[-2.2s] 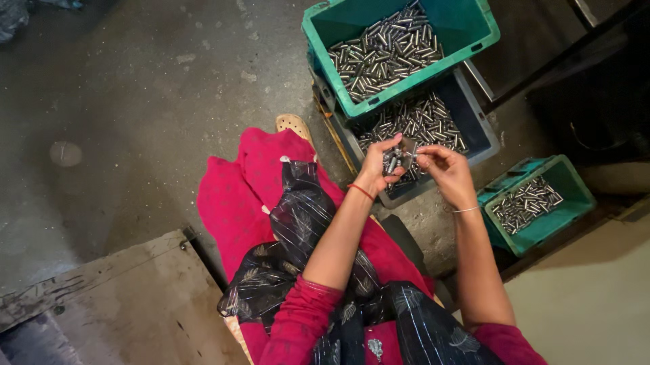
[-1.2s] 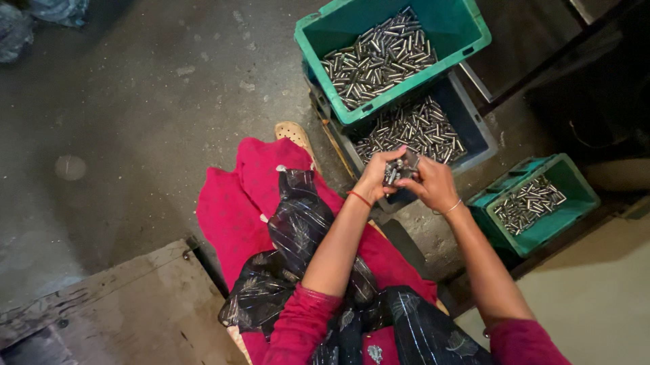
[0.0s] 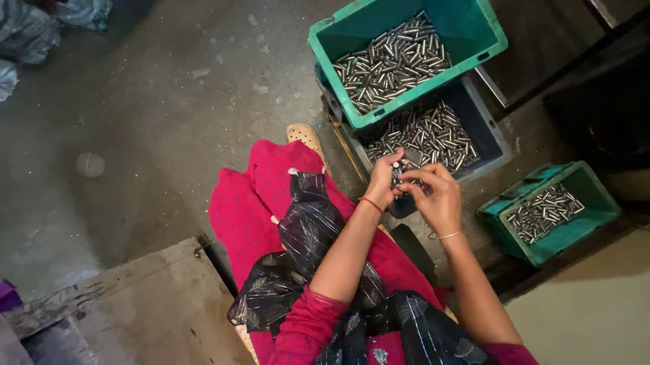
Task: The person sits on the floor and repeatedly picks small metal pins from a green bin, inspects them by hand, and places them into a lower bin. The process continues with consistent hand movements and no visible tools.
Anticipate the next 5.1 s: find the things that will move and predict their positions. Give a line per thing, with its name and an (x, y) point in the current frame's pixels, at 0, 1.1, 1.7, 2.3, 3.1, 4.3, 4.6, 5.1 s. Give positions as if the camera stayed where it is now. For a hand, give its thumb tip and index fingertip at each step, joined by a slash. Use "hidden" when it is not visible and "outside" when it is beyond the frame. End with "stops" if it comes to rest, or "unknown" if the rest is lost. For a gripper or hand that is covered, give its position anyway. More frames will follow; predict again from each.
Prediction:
small square metal gauge plate: (412, 158) (421, 164) (411, 162) (415, 161) (400, 149) (411, 161) (411, 163) (398, 148)
handful of metal pins: (399, 173) (405, 175) (401, 174) (401, 173) (394, 166) (399, 174) (397, 176) (391, 163)
left hand: (398, 148)/(403, 162) (407, 146)/(413, 164) (400, 147)/(407, 159) (404, 147)/(408, 161) (389, 141)/(397, 149) (403, 148)/(407, 164) (404, 148)/(407, 163) (387, 140)/(392, 150)
right hand: (404, 185)/(405, 173) (431, 176)/(430, 168) (415, 163)/(417, 153) (427, 172)/(423, 165) (414, 188)/(427, 173) (423, 171)/(420, 166) (418, 170)/(415, 165) (393, 185)/(397, 171)

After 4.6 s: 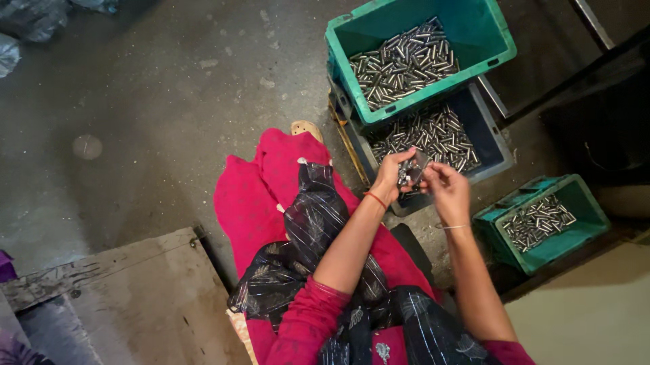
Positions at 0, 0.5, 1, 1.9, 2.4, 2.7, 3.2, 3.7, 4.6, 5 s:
small square metal gauge plate: (419, 162) (407, 148) (407, 156) (421, 165) (417, 155) (418, 154) (420, 157) (421, 160) (410, 153) (413, 154)
handful of metal pins: (405, 174) (399, 162) (401, 168) (408, 174) (406, 172) stops
left hand: (413, 147)/(415, 163) (396, 139)/(401, 150) (399, 144)/(404, 154) (414, 149)/(415, 164) (406, 145)/(410, 155) (409, 145)/(417, 157) (409, 143)/(414, 157) (414, 144)/(416, 160) (401, 142)/(410, 150) (409, 142)/(414, 154)
right hand: (426, 169)/(424, 164) (403, 181)/(408, 167) (428, 173)/(431, 166) (429, 173)/(427, 166) (410, 175)/(418, 156) (415, 162)/(417, 155) (447, 158)/(439, 154) (430, 169)/(429, 162) (406, 177)/(408, 158) (435, 166)/(440, 158)

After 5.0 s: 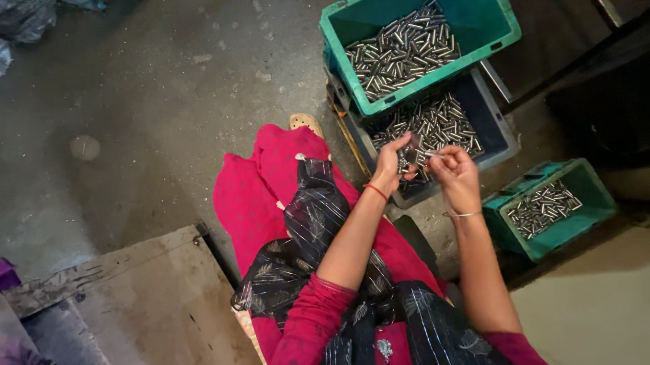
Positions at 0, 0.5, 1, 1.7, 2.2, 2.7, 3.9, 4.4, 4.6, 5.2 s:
small square metal gauge plate: (411, 147) (420, 152) (421, 159) (420, 152) (404, 143) (417, 150) (406, 140) (411, 148) (417, 153) (406, 146)
single shiny metal pin: (432, 154) (427, 157) (427, 161) (444, 174) hidden hidden hidden hidden hidden hidden
single shiny metal pin: hidden hidden hidden hidden hidden hidden (411, 160) (424, 151) (425, 158) (441, 170)
left hand: (406, 135)/(412, 147) (414, 136)/(420, 151) (418, 140)/(423, 154) (411, 135)/(418, 148) (395, 134)/(405, 140) (409, 137)/(414, 149) (393, 129)/(411, 141) (404, 134)/(411, 144) (414, 138)/(418, 150) (400, 131)/(407, 140)
right hand: (433, 159)/(438, 151) (432, 159)/(429, 153) (431, 160)/(428, 163) (451, 167)/(438, 180) (403, 175)/(409, 158) (435, 156)/(431, 148) (405, 166)/(422, 158) (427, 157)/(427, 149) (429, 162)/(429, 155) (442, 169)/(440, 162)

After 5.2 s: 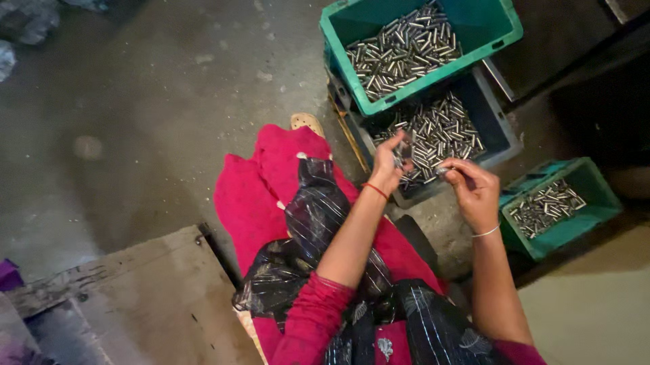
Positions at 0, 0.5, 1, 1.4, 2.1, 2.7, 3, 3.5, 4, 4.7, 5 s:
small square metal gauge plate: (407, 145) (409, 143) (411, 149) (414, 153) (422, 157) (427, 166) (409, 149) (407, 148) (410, 153) (404, 146) (411, 149)
handful of metal pins: (399, 158) (402, 155) (401, 158) (403, 161) (408, 165) (415, 171) (401, 157) (398, 158) (401, 160) (395, 155) (405, 159)
single shiny metal pin: hidden hidden hidden hidden hidden hidden hidden hidden (418, 159) (432, 159) hidden
left hand: (402, 130)/(408, 139) (399, 131)/(413, 139) (401, 134)/(415, 142) (407, 139)/(415, 146) (416, 146)/(421, 156) (425, 147)/(431, 158) (400, 133)/(416, 141) (399, 131)/(414, 141) (405, 135)/(416, 144) (395, 129)/(412, 140) (406, 130)/(438, 144)
right hand: (443, 168)/(442, 162) (408, 163)/(421, 152) (438, 155)/(435, 150) (426, 159)/(424, 155) (419, 170)/(422, 162) (410, 180)/(429, 187) (429, 163)/(453, 167) (414, 164)/(422, 154) (424, 165)/(422, 158) (435, 164)/(435, 159) (420, 164)/(424, 158)

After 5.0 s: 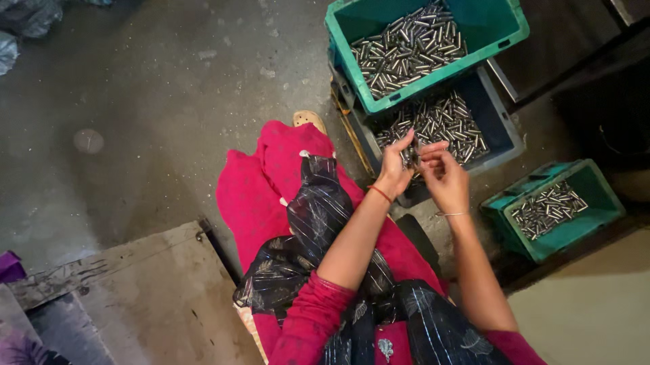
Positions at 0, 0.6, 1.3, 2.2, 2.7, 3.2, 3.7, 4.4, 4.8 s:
small square metal gauge plate: (413, 148) (411, 150) (413, 150) (415, 138) (413, 146) (416, 145) (424, 135) (407, 148) (422, 150)
left hand: (408, 129)/(441, 144) (401, 131)/(417, 142) (406, 133)/(414, 143) (400, 123)/(425, 136) (405, 128)/(411, 144) (407, 126)/(415, 143) (406, 130)/(418, 139) (399, 128)/(407, 143) (417, 133)/(418, 151)
right hand: (422, 164)/(426, 158) (430, 155)/(425, 150) (427, 160)/(429, 149) (415, 167)/(424, 157) (435, 159)/(433, 151) (436, 164)/(434, 156) (410, 162)/(422, 156) (439, 157)/(440, 152) (437, 154)/(434, 148)

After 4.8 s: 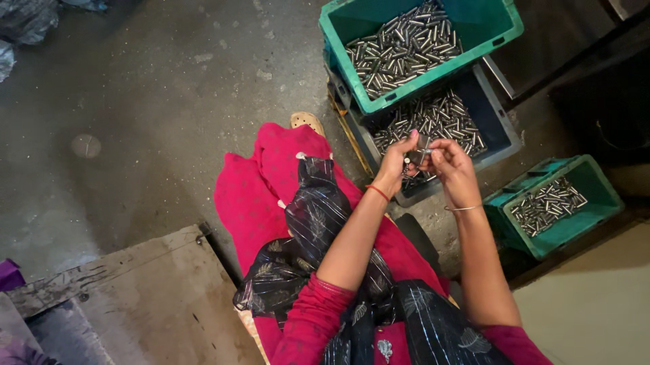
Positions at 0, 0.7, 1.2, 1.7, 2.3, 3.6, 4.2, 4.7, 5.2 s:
small square metal gauge plate: (419, 148) (428, 150) (405, 134) (403, 139) (407, 146) (421, 134) (415, 141) (423, 151) (405, 134)
handful of metal pins: (408, 163) (413, 165) (402, 150) (398, 154) (400, 159) (408, 150) (405, 153) hidden hidden
single shiny metal pin: hidden hidden hidden (401, 155) (416, 148) hidden hidden hidden hidden
left hand: (414, 131)/(416, 149) (422, 133)/(428, 147) (388, 120)/(404, 128) (391, 123)/(417, 127) (398, 127)/(409, 141) (401, 123)/(425, 134) (402, 127)/(413, 142) (419, 135)/(419, 147) (399, 124)/(407, 134)
right hand: (434, 152)/(431, 147) (437, 156)/(436, 148) (433, 164)/(434, 146) (408, 158)/(412, 149) (428, 149)/(420, 143) (406, 161)/(418, 148) (435, 161)/(427, 147) (438, 154)/(434, 148) (438, 162)/(442, 153)

